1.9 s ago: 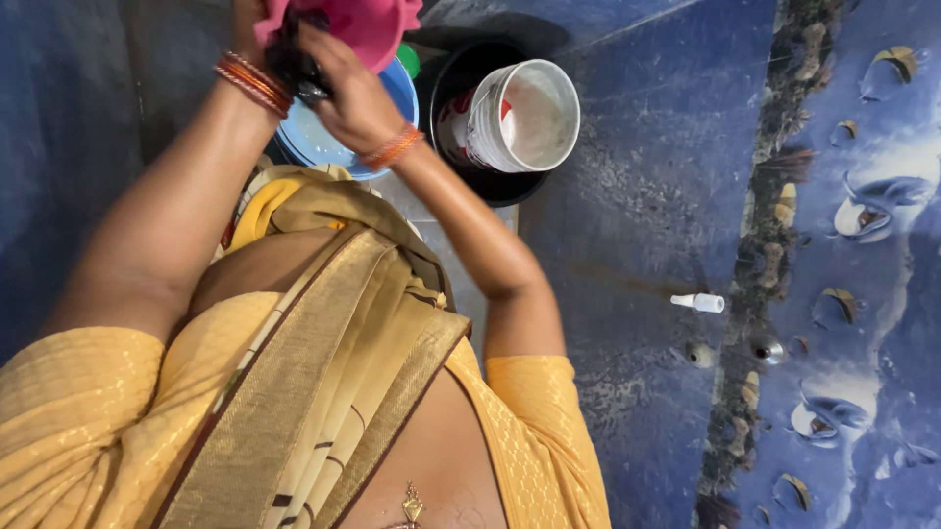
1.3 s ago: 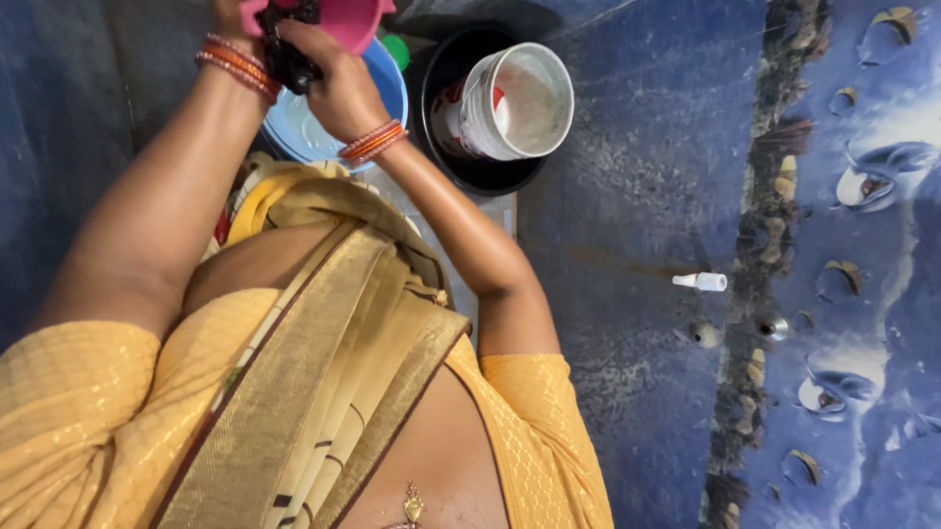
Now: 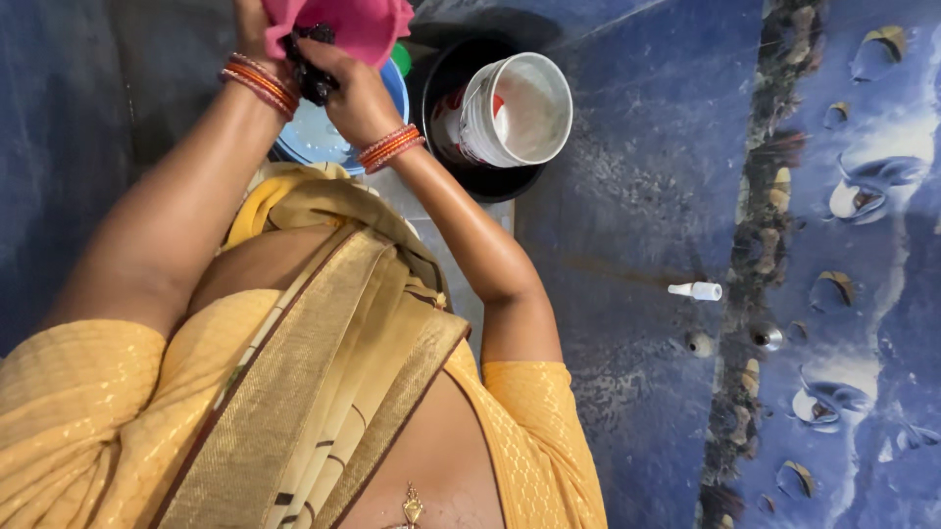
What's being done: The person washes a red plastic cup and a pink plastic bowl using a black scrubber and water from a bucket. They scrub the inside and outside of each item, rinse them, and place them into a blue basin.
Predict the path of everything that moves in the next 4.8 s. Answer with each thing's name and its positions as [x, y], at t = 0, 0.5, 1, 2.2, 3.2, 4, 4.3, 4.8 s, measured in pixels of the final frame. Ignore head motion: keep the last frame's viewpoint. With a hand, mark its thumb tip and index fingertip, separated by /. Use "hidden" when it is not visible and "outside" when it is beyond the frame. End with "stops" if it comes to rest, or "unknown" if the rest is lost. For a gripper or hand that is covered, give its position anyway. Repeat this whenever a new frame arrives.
pink plastic mug: [344, 21] [344, 29] [355, 30] [350, 36] [356, 39] [351, 36] [316, 26] [334, 36]
black scrubber: [310, 65] [310, 67] [309, 66] [324, 52] hidden hidden [315, 85] [320, 97]
left hand: outside outside outside outside/[324, 0] [311, 7]/[342, 30] outside outside/[286, 5] outside/[299, 20]
right hand: [341, 90]/[307, 47] [334, 90]/[309, 52] [327, 78]/[307, 36] [314, 78]/[309, 60] [329, 89]/[313, 69] [328, 88]/[312, 81] [327, 106]/[302, 69] [310, 103]/[299, 84]

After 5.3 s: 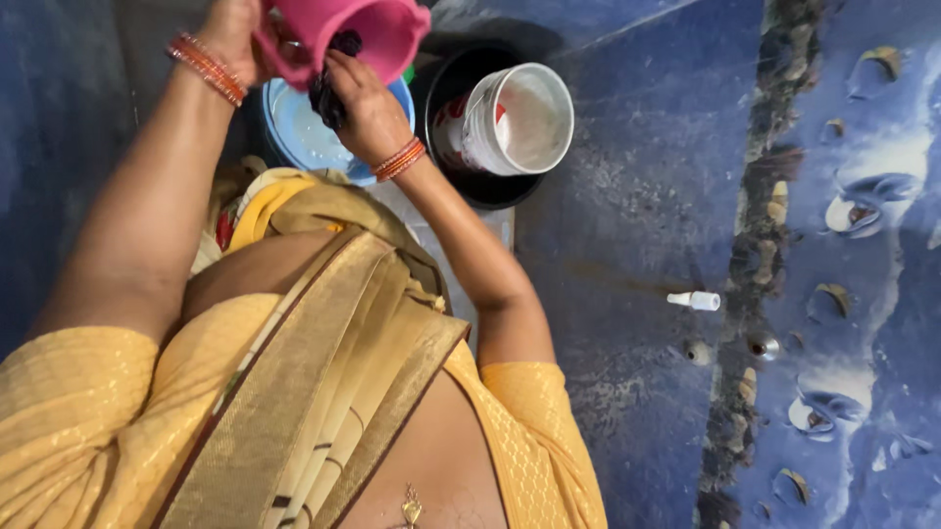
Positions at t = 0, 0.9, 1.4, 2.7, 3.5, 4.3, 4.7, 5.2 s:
pink plastic mug: [350, 26] [348, 11] [354, 18] [312, 6] outside outside [285, 10] outside
black scrubber: [332, 82] [314, 58] [323, 62] [376, 46] [346, 57] [332, 18] outside [362, 38]
left hand: outside outside outside outside [324, 2]/outside outside outside outside
right hand: [336, 101]/[322, 57] [333, 82]/[309, 37] [326, 66]/[310, 40] [395, 58]/[393, 21] [356, 61]/[354, 24] [338, 51]/outside [367, 24]/outside [350, 78]/[333, 48]

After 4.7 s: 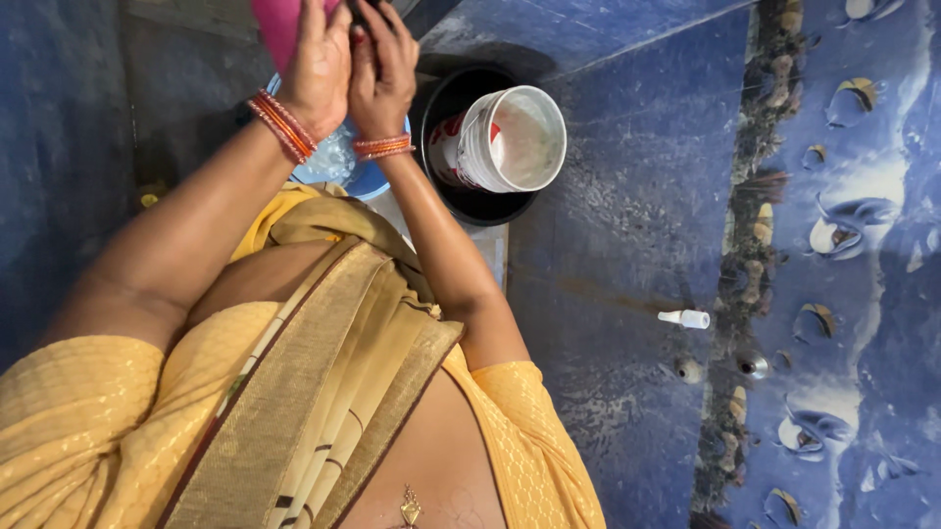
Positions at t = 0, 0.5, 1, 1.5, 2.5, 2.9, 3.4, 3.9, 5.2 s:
pink plastic mug: [285, 23] [319, 12] [286, 26] [291, 11] [307, 1] [302, 3] [318, 5] [312, 5] [358, 43]
black scrubber: [354, 15] [359, 52] [359, 28] [337, 38] [334, 64] [333, 65] hidden hidden [338, 84]
left hand: outside outside/[345, 4] outside/[351, 9] outside/[352, 7] outside [323, 3]/outside [331, 8]/[342, 4] [333, 6]/[341, 2] outside/[270, 12]
right hand: [363, 39]/[365, 8] [346, 89]/[331, 61] [345, 56]/[334, 32] [347, 49]/[339, 31] [347, 92]/[332, 66] [347, 85]/[332, 63] [347, 64]/[340, 44] [349, 48]/[342, 22] [342, 73]/[342, 56]

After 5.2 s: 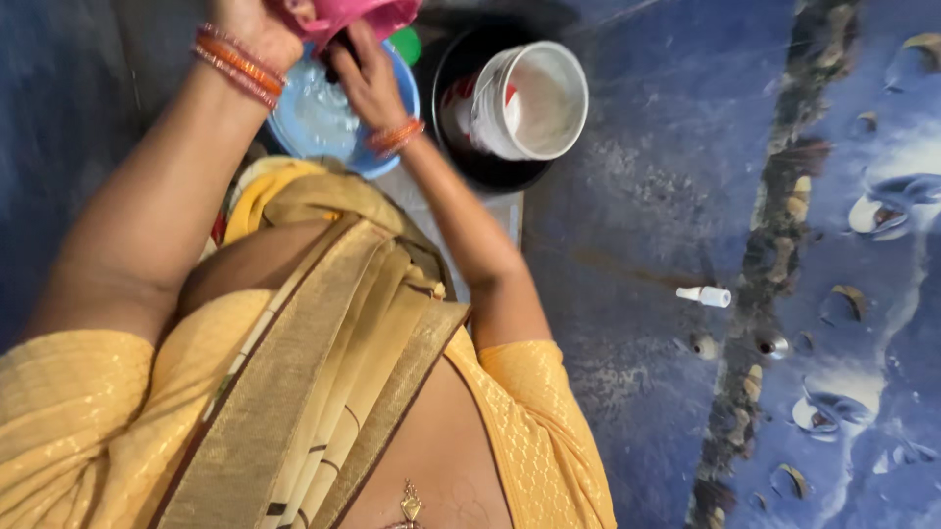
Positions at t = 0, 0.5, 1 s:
black scrubber: [332, 62] [333, 103] [316, 101]
right hand: [336, 50]/[335, 31] [326, 66]/[321, 65] [341, 109]/[343, 97]

